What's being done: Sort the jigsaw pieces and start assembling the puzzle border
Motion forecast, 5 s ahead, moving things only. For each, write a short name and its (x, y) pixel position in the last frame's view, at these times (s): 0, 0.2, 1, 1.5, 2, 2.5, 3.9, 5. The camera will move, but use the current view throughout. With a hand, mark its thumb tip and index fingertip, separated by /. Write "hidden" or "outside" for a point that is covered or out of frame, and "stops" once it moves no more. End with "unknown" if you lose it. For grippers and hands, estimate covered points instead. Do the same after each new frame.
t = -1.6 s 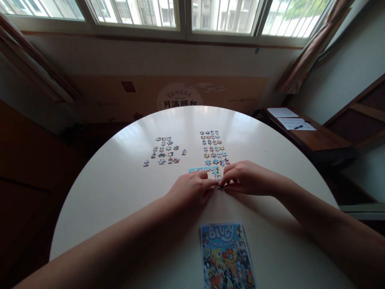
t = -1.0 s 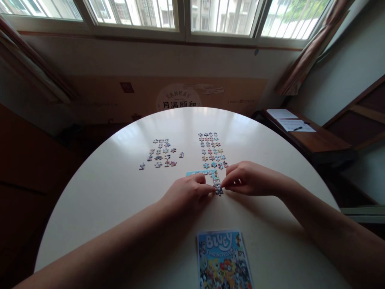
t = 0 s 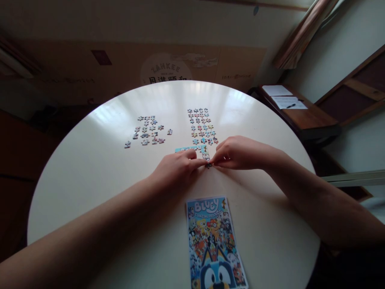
colorful jigsaw edge piece: (137, 129) (137, 129) (137, 129) (137, 129) (137, 129) (137, 129) hidden (170, 136)
left hand: (201, 166)/(208, 164) (201, 166)/(209, 163) (177, 149)/(180, 148) (178, 151)/(177, 150) (178, 152)/(176, 151) (103, 97)/(115, 111) (120, 132)/(124, 134) (164, 137)/(166, 134)
right hand: (218, 164)/(213, 170) (218, 165)/(213, 170) (217, 158)/(212, 163) (218, 162)/(217, 164) (217, 164)/(217, 164) (209, 152)/(221, 158) (206, 148)/(222, 156) (209, 153)/(215, 157)

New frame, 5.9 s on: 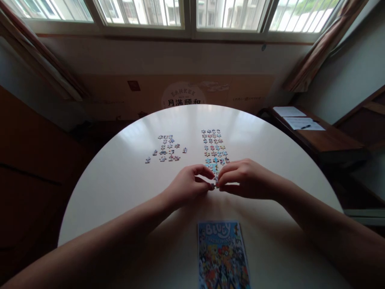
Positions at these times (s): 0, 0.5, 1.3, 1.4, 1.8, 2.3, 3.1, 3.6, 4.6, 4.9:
left hand: (211, 187)/(213, 179) (216, 186)/(217, 179) (207, 186)/(218, 187) (208, 186)/(218, 187) (207, 185)/(218, 187) (204, 183)/(218, 187) (196, 174)/(207, 180) (183, 162)/(189, 168) (175, 157)/(181, 161) (166, 153)/(173, 156)
right hand: (222, 189)/(219, 190) (224, 186)/(223, 191) (227, 188)/(224, 192) (227, 187)/(224, 192) (227, 188)/(223, 191) (228, 186)/(222, 191) (230, 187)/(224, 191) (231, 153)/(227, 153) (230, 141)/(231, 138) (230, 141)/(231, 137)

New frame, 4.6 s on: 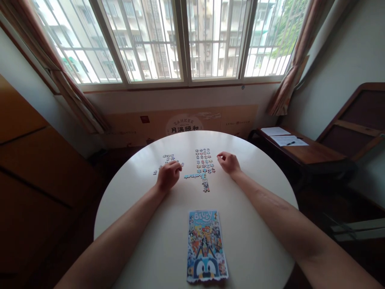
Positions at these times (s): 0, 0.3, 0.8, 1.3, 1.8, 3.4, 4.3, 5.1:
left hand: (176, 169)/(180, 173) (170, 167)/(174, 169) (148, 161)/(153, 162) (145, 163)/(150, 160) (160, 165)/(164, 163) (154, 163)/(159, 160) (145, 161)/(148, 157) (149, 166)/(153, 162)
right hand: (217, 157)/(218, 155) (217, 157)/(219, 154) (218, 157)/(219, 157) (219, 158)/(218, 159) (220, 157)/(219, 158) (223, 153)/(224, 155) stops

